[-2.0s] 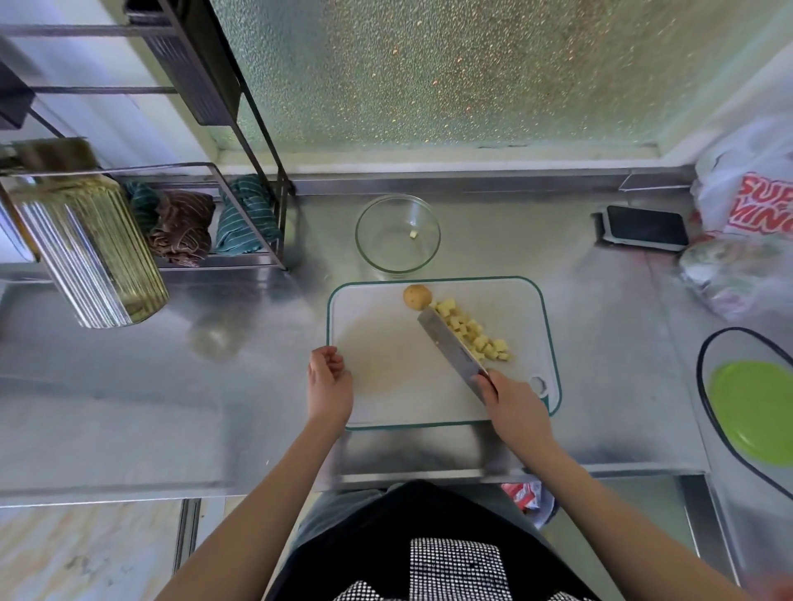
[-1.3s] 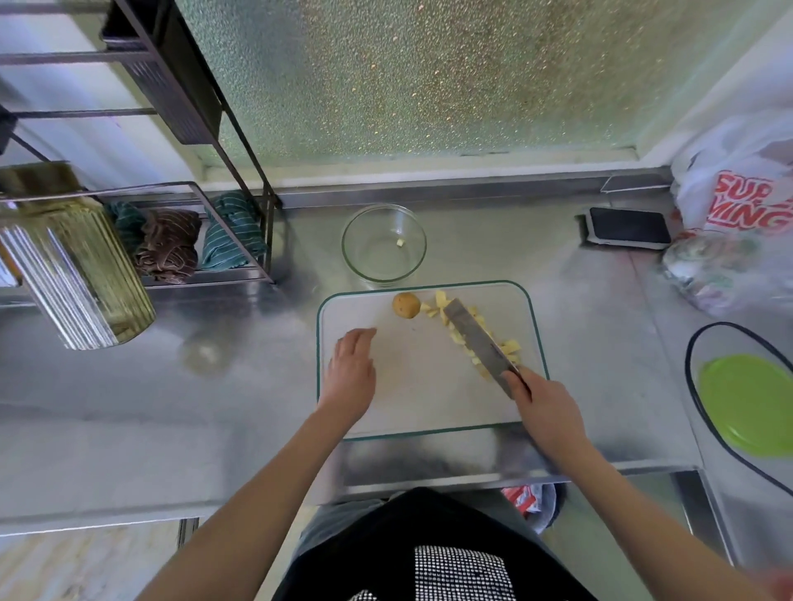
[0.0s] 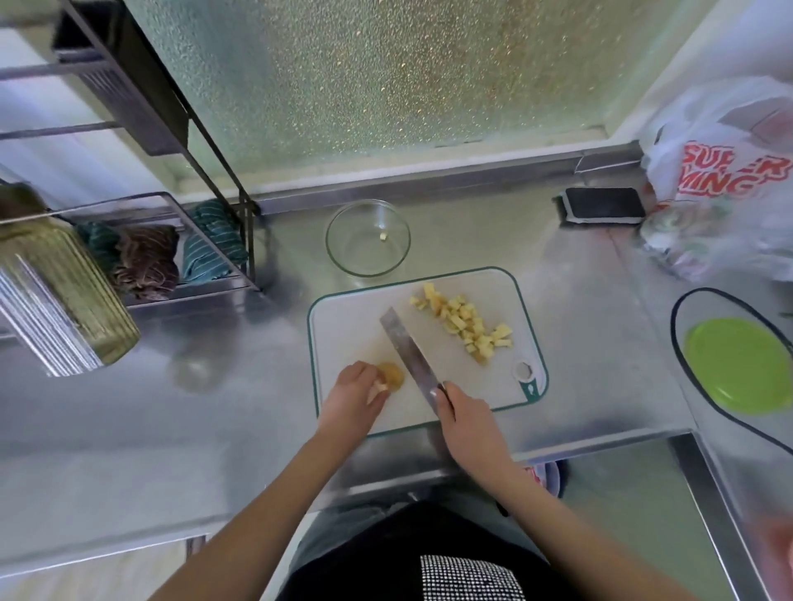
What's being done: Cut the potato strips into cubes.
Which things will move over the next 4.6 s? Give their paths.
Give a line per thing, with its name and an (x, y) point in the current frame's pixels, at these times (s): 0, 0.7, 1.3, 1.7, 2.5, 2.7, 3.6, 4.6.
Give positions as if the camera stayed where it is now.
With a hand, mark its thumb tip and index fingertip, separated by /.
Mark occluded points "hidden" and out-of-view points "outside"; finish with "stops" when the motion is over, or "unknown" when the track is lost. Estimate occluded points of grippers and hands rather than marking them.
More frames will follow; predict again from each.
cleaver with black handle: (419, 368) (394, 377) (404, 373) (406, 370) (398, 381) (396, 376) (395, 379) (411, 375)
right hand: (437, 387)/(437, 399) (404, 447)/(420, 406) (415, 386)/(428, 387) (415, 387)/(425, 391) (405, 397)/(417, 405) (406, 389)/(420, 396) (407, 396)/(424, 399) (425, 384)/(437, 404)

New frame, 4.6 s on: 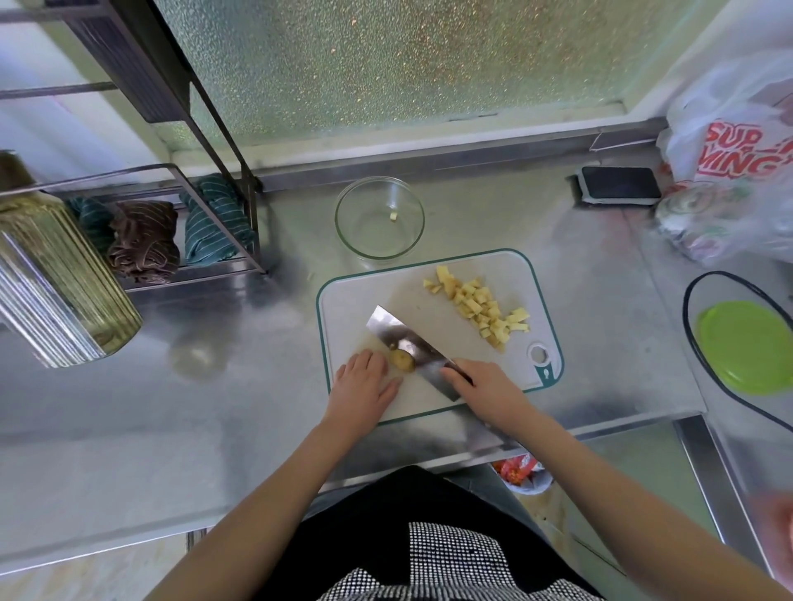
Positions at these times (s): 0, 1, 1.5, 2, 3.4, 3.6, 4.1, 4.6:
cleaver with black handle: (429, 361) (455, 354) (461, 376) (452, 376) (489, 387) (502, 384) (509, 363) (502, 358)
round potato piece: (401, 359) (407, 355) (424, 361) (417, 354) (407, 352) (406, 354) (401, 365) (408, 363)
left hand: (397, 375)/(381, 376) (399, 366)/(404, 360) (406, 334)/(406, 312) (426, 363)/(428, 351) (408, 356)/(419, 345) (408, 360)/(419, 347) (413, 363)/(425, 354) (411, 360)/(418, 350)
right hand: (443, 370)/(456, 390) (469, 360)/(479, 385) (480, 396)/(489, 378) (469, 397)/(479, 373) (514, 385)/(526, 389) (531, 393)/(540, 391) (532, 372)/(545, 386) (516, 380)/(545, 395)

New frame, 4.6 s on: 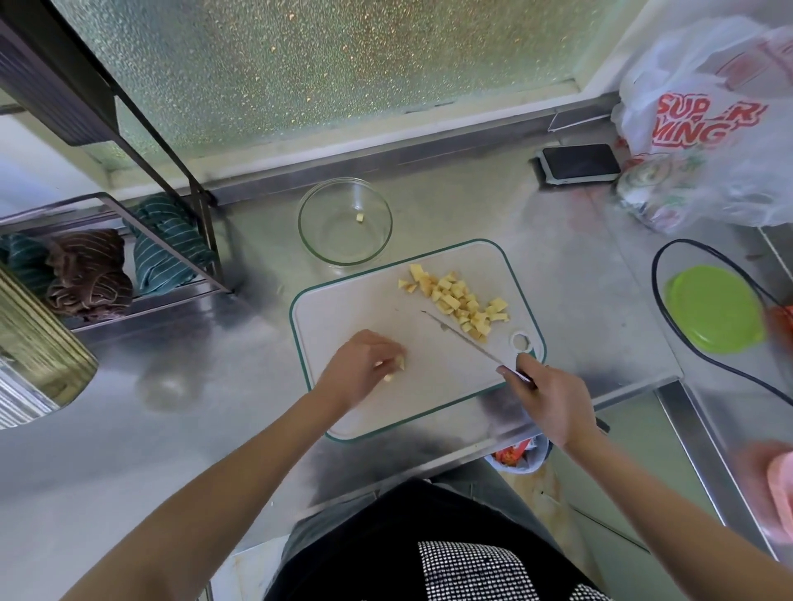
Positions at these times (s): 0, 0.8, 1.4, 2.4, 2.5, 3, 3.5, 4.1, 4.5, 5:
cleaver with black handle: (486, 352) (487, 349) (433, 353) (475, 345) (465, 345) (479, 346) (485, 346) (421, 356) (409, 353) (411, 357)
left hand: (394, 364)/(400, 354) (401, 363)/(401, 348) (367, 373)/(382, 354) (367, 333)/(370, 328) (374, 381)/(373, 367) (400, 378)/(401, 371) (423, 305)/(437, 293) (376, 373)/(385, 344) (383, 373)/(389, 347) (376, 364)/(384, 354)
right hand: (501, 372)/(531, 385) (502, 369)/(525, 384) (446, 372)/(457, 390) (480, 370)/(494, 394) (472, 369)/(485, 393) (486, 370)/(500, 395) (490, 372)/(499, 396) (428, 377)/(434, 394) (415, 376)/(417, 385) (416, 378)/(419, 388)

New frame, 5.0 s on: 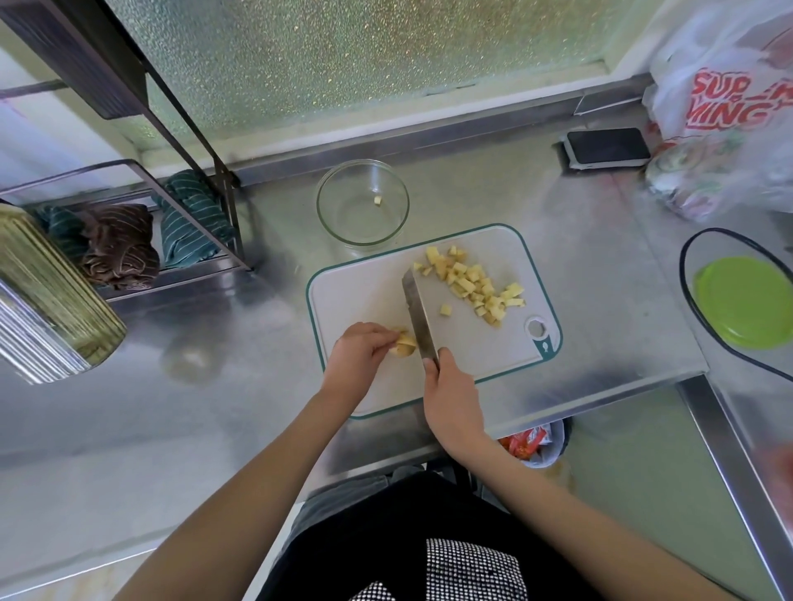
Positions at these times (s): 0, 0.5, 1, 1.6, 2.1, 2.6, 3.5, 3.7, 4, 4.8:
cleaver with black handle: (424, 337) (432, 326) (414, 332) (408, 328) (435, 311) (415, 333) (411, 335) (408, 335) (407, 337) (434, 336)
left hand: (389, 344)/(397, 335) (394, 344)/(394, 338) (396, 345)/(401, 327) (394, 353)/(400, 348) (407, 353)/(406, 346) (399, 354)/(398, 326) (388, 353)/(387, 346) (388, 353)/(384, 347) (387, 353)/(382, 347) (402, 355)/(393, 356)
right hand: (428, 358)/(431, 369) (433, 349)/(433, 357) (418, 357)/(421, 352) (414, 348)/(417, 356) (438, 333)/(441, 339) (422, 356)/(425, 364) (417, 355)/(420, 352) (414, 356)/(419, 355) (413, 357)/(417, 357) (441, 357)/(446, 354)

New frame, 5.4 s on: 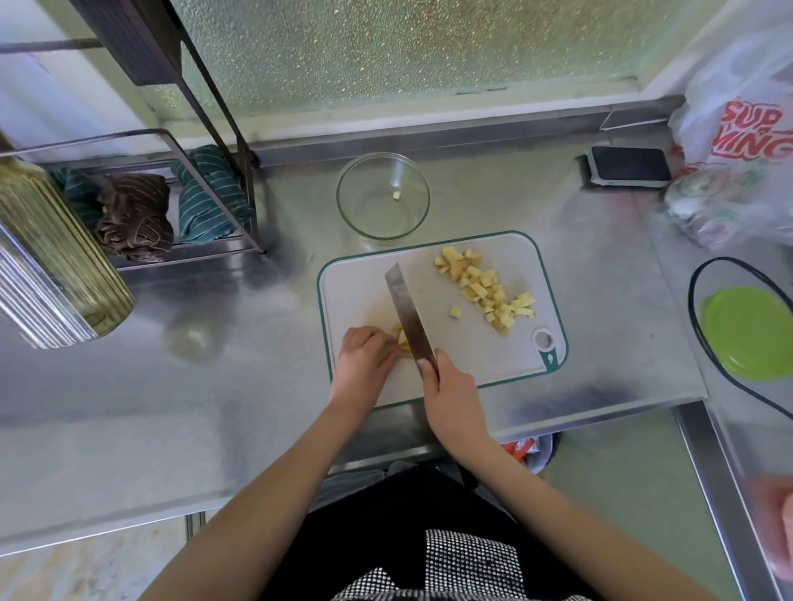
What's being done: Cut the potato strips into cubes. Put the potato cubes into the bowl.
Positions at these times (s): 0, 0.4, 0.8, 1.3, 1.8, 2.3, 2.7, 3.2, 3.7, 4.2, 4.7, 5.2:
cleaver with black handle: (415, 335) (424, 330) (430, 324) (410, 334) (413, 330) (438, 315) (467, 317) (494, 299) (511, 283) (528, 280) (529, 282) (485, 292)
round potato piece: (403, 341) (406, 338) (406, 338) (406, 338) (403, 340) (408, 314) (438, 318) (443, 327) (429, 327) (429, 327) (430, 325) hidden
pile of potato cubes: (483, 289) (483, 289) (483, 289) (483, 289) (483, 289) (483, 289) (483, 289) (483, 289) (483, 289) (483, 289) (483, 289) (452, 296)
left hand: (394, 356)/(390, 349) (377, 359)/(376, 354) (393, 358)/(387, 348) (381, 362)/(380, 353) (397, 352)/(388, 342) (426, 304)/(421, 305) (436, 301)/(447, 301) (434, 299)/(451, 305) (409, 276)/(402, 253) (422, 301)/(418, 282) (445, 357)/(412, 298) (466, 333)/(426, 272)
right hand: (421, 356)/(423, 368) (429, 351)/(431, 347) (434, 346)/(434, 358) (418, 353)/(421, 348) (425, 349)/(432, 365) (438, 337)/(444, 359) (474, 327)/(467, 342) (498, 307)/(495, 320) (517, 298)/(521, 315) (536, 293)/(549, 314) (534, 300)/(535, 317) (487, 304)/(485, 325)

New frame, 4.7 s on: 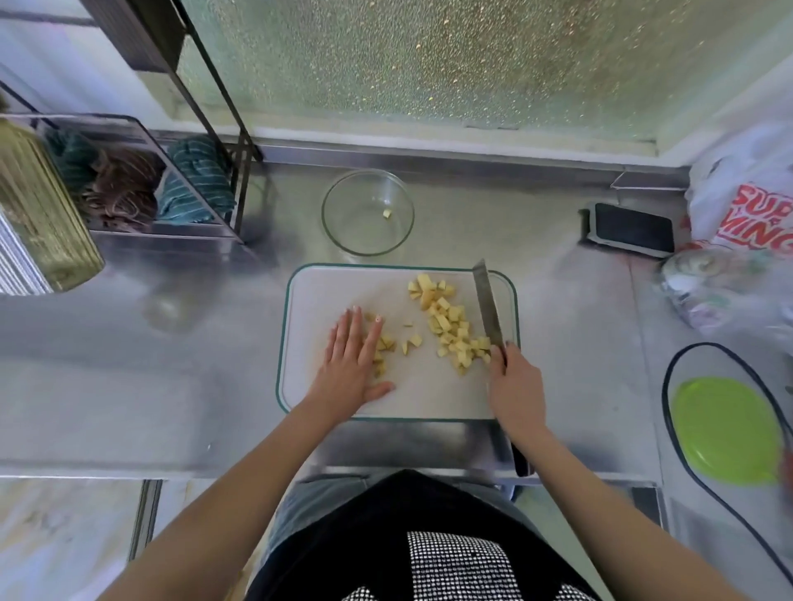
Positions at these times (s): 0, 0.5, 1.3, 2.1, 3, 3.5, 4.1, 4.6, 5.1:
cleaver with black handle: (493, 327) (445, 327) (443, 332) (446, 319) (388, 203) (390, 192) (381, 191) (395, 196) (457, 185)
pile of potato cubes: (450, 323) (414, 325) (418, 316) (426, 296) (368, 183) (376, 170) (368, 211) (371, 218) (371, 218)
left hand: (394, 384)/(375, 318) (420, 365)/(393, 296) (414, 318)/(402, 292) (443, 324)/(439, 291) (376, 202)/(373, 175) (375, 187)/(374, 163) (352, 207)/(368, 201) (352, 215)/(369, 208) (385, 162)/(375, 156)
right hand: (495, 347)/(492, 363) (444, 341)/(438, 361) (451, 352)/(430, 380) (447, 355)/(419, 363) (394, 228)/(364, 254) (395, 216)/(374, 250) (390, 214)/(382, 242) (405, 218)/(401, 249) (462, 201)/(448, 242)

